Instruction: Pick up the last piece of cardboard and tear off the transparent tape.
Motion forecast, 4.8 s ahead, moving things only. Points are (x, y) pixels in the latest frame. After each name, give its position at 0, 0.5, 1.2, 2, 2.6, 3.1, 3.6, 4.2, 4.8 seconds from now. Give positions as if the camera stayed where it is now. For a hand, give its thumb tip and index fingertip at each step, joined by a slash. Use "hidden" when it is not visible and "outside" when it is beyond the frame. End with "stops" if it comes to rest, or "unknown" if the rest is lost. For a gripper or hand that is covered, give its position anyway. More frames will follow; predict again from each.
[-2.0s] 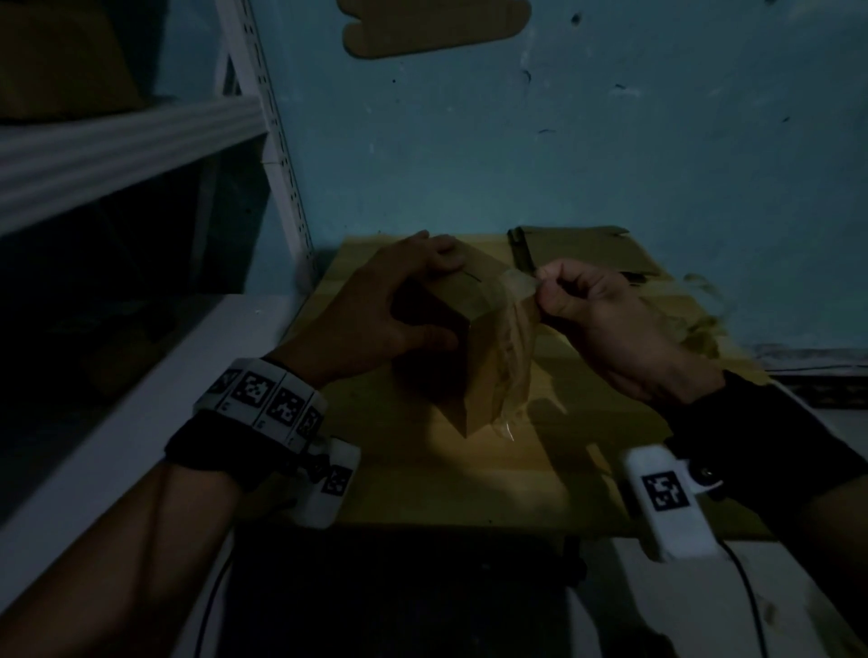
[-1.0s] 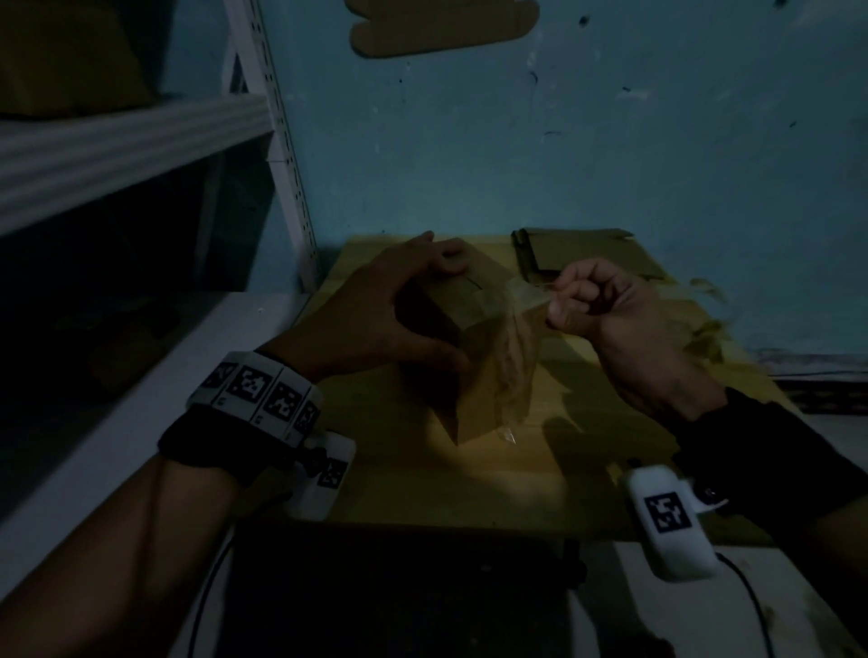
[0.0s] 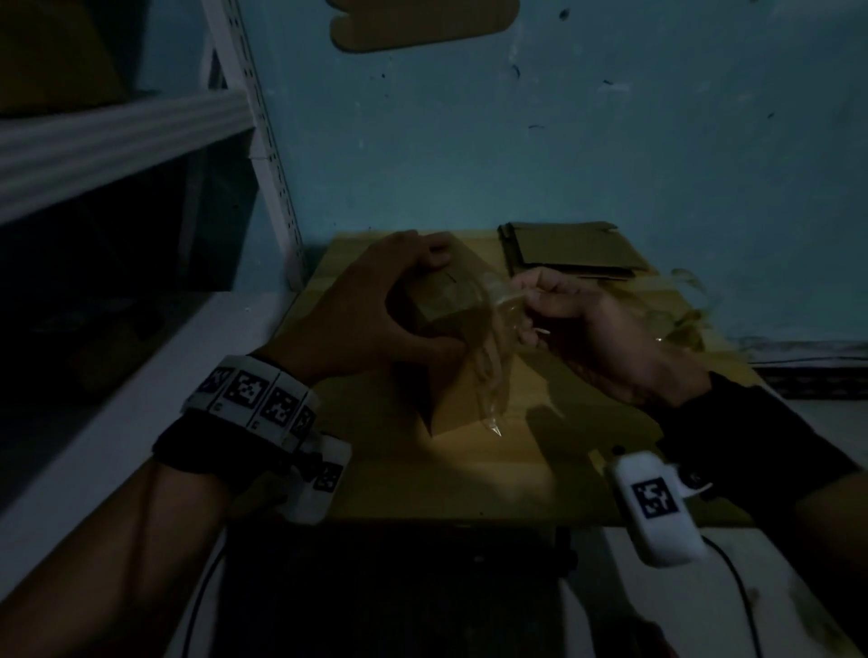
strip of transparent tape: (496, 342) (494, 342) (468, 331) (480, 334) (482, 335) (500, 329) (495, 328) (490, 326) (481, 320)
left hand: (457, 348)/(450, 261) (457, 348)/(449, 260) (446, 337)/(433, 248) (450, 334)/(433, 250) (455, 336)/(438, 243) (457, 336)/(439, 239) (456, 335)/(438, 243) (456, 334)/(438, 250) (452, 338)/(439, 251)
right hand: (524, 299)/(504, 298) (512, 300)/(515, 315) (555, 228)/(578, 268) (492, 293)/(505, 331) (494, 297)/(504, 323) (504, 280)/(527, 304) (526, 266)/(520, 330) (513, 317)/(509, 283) (492, 337)/(481, 277)

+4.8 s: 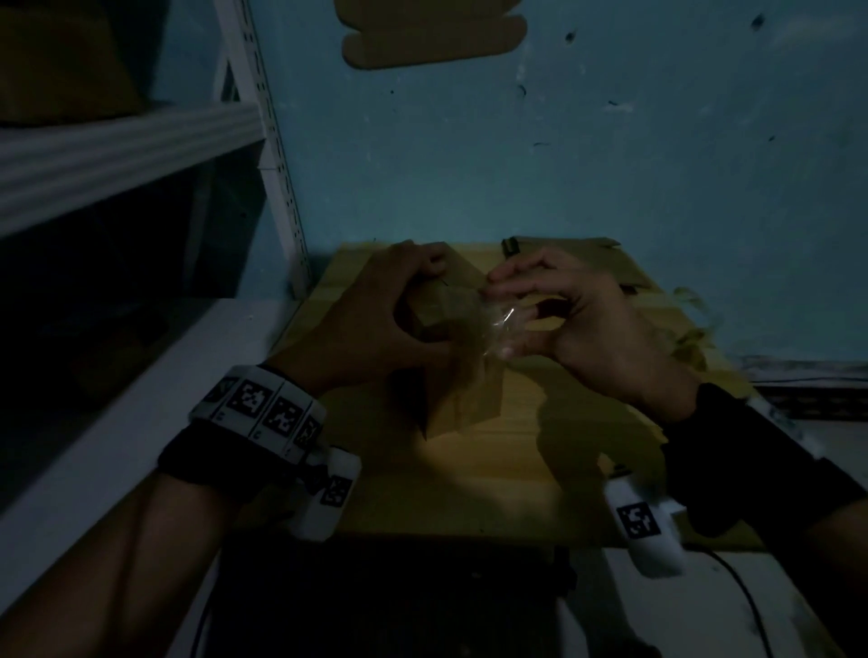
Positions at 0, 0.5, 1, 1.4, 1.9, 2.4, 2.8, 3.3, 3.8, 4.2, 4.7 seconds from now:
small brown cardboard box: (448, 341) (452, 341) (458, 344) (458, 346) (463, 344) (448, 339) (438, 337) (425, 338) (420, 335) stops
strip of transparent tape: (486, 336) (483, 331) (487, 320) (492, 326) (477, 316) (476, 302) (497, 310) (504, 323) (516, 336) (525, 350) (521, 378)
left hand: (457, 353)/(445, 266) (459, 358)/(445, 263) (460, 362)/(450, 265) (465, 362)/(452, 266) (467, 368)/(458, 258) (483, 362)/(455, 255) (483, 363)/(439, 270) (485, 357)/(435, 261) (484, 362)/(428, 271) stops
right hand: (497, 353)/(486, 294) (494, 302)/(502, 309) (509, 277)/(513, 301) (509, 259)/(513, 292) (491, 271)/(487, 282) (509, 249)/(496, 248) (536, 285)/(500, 275) (478, 303)/(501, 248) (511, 314)/(499, 294) (524, 329)/(506, 302) (555, 353)/(537, 355)

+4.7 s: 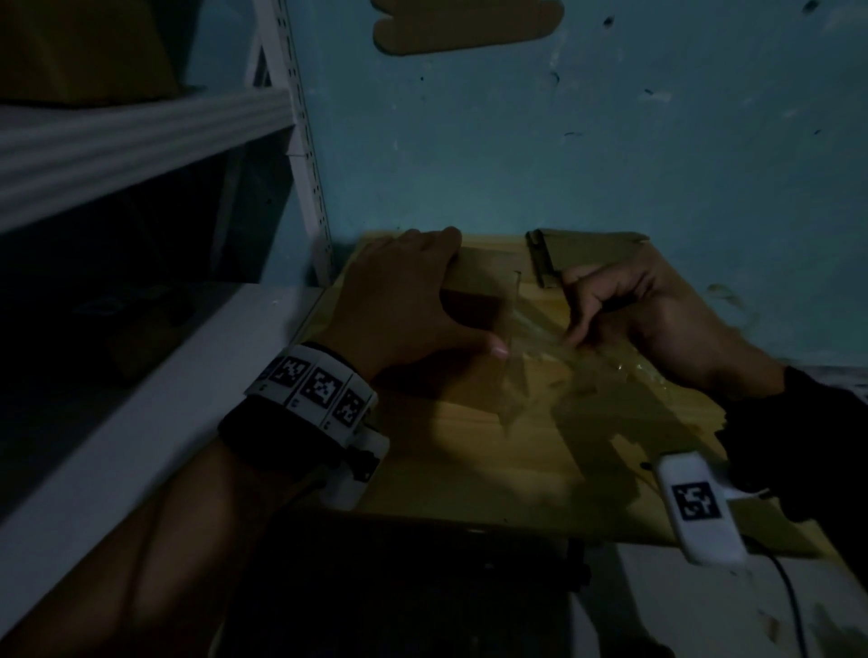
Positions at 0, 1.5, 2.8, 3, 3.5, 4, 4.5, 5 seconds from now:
strip of transparent tape: (553, 369) (558, 399) (646, 323) (634, 314) (657, 328) (640, 329) (662, 328) (678, 332)
left hand: (511, 349)/(455, 258) (505, 344)/(455, 267) (491, 352)/(453, 261) (490, 350)/(452, 263) (492, 350)/(453, 260) (494, 352)/(456, 260) (491, 352)/(455, 261) (485, 336)/(442, 234)
right hand: (589, 345)/(571, 347) (611, 372)/(583, 374) (661, 286)/(660, 305) (664, 276)/(658, 300) (669, 323)/(676, 317) (645, 371)/(647, 355) (660, 317)/(657, 326) (604, 335)/(602, 347)

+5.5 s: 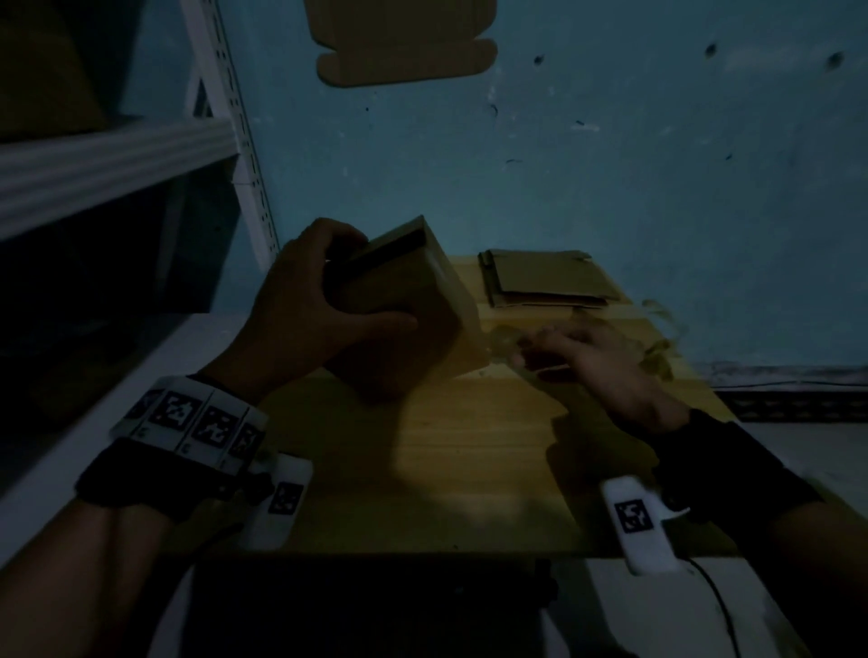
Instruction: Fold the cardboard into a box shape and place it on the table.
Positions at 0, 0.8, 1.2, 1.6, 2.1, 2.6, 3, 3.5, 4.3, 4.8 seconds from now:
small brown cardboard box: (404, 309) (435, 334) (435, 342) (440, 350) (449, 356) (465, 357) (469, 354) (465, 358) (463, 354) (457, 362)
left hand: (412, 322)/(368, 241) (424, 312)/(405, 295) (423, 322)/(406, 305) (427, 336)/(405, 317) (432, 371)/(411, 300) (395, 366)/(403, 292) (411, 315)/(426, 303) (397, 302)/(406, 313) (411, 317)/(410, 296) (423, 326)/(419, 326)
right hand: (531, 329)/(518, 346) (498, 339)/(492, 318) (499, 349)/(492, 316) (473, 358)/(490, 307) (468, 367)/(492, 302) (490, 360)/(499, 300) (492, 344)/(505, 295) (492, 358)/(498, 300) (485, 358)/(498, 295) (480, 399)/(487, 295)

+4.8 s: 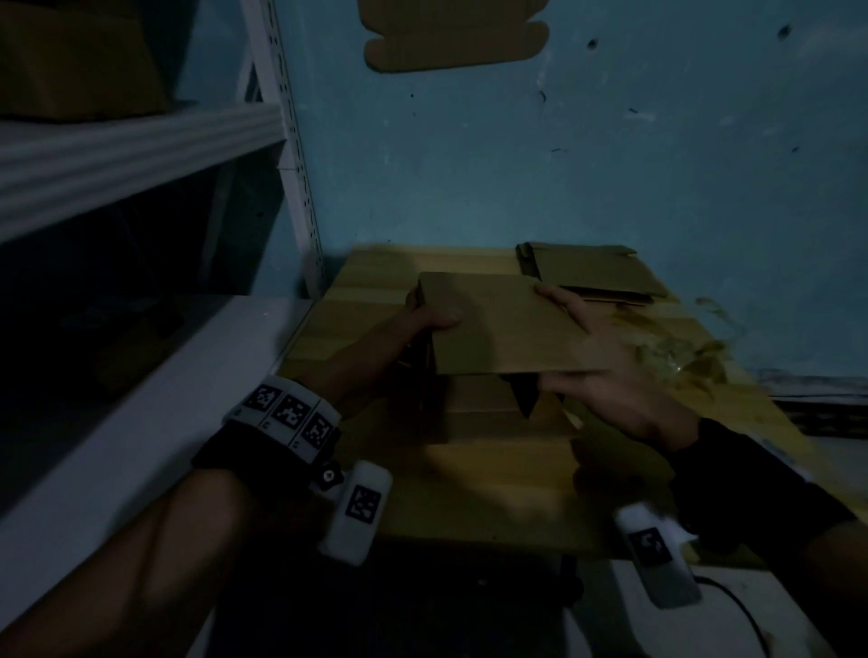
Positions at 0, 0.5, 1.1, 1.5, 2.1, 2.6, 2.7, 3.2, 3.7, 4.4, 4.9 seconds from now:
small brown cardboard box: (502, 353) (497, 348) (474, 309) (497, 292) (494, 299) (474, 306) (473, 300) (475, 298) (488, 308) (543, 289) (565, 192)
left hand: (470, 314)/(463, 314) (439, 313)/(439, 306) (443, 304)/(409, 250) (433, 320)/(399, 217) (453, 337)/(415, 246) (428, 304)/(397, 251) (427, 301)/(395, 248) (434, 314)/(409, 265) (397, 283)/(373, 278) (356, 301)/(358, 317) (334, 294)/(339, 310)
right hand: (525, 390)/(535, 286) (554, 391)/(547, 281) (529, 409)/(539, 271) (525, 370)/(522, 341) (529, 369)/(537, 326) (527, 343)/(537, 338) (529, 341)/(538, 344) (542, 332)/(539, 324) (554, 317)/(539, 309) (607, 304)/(603, 317) (611, 208)/(594, 187)

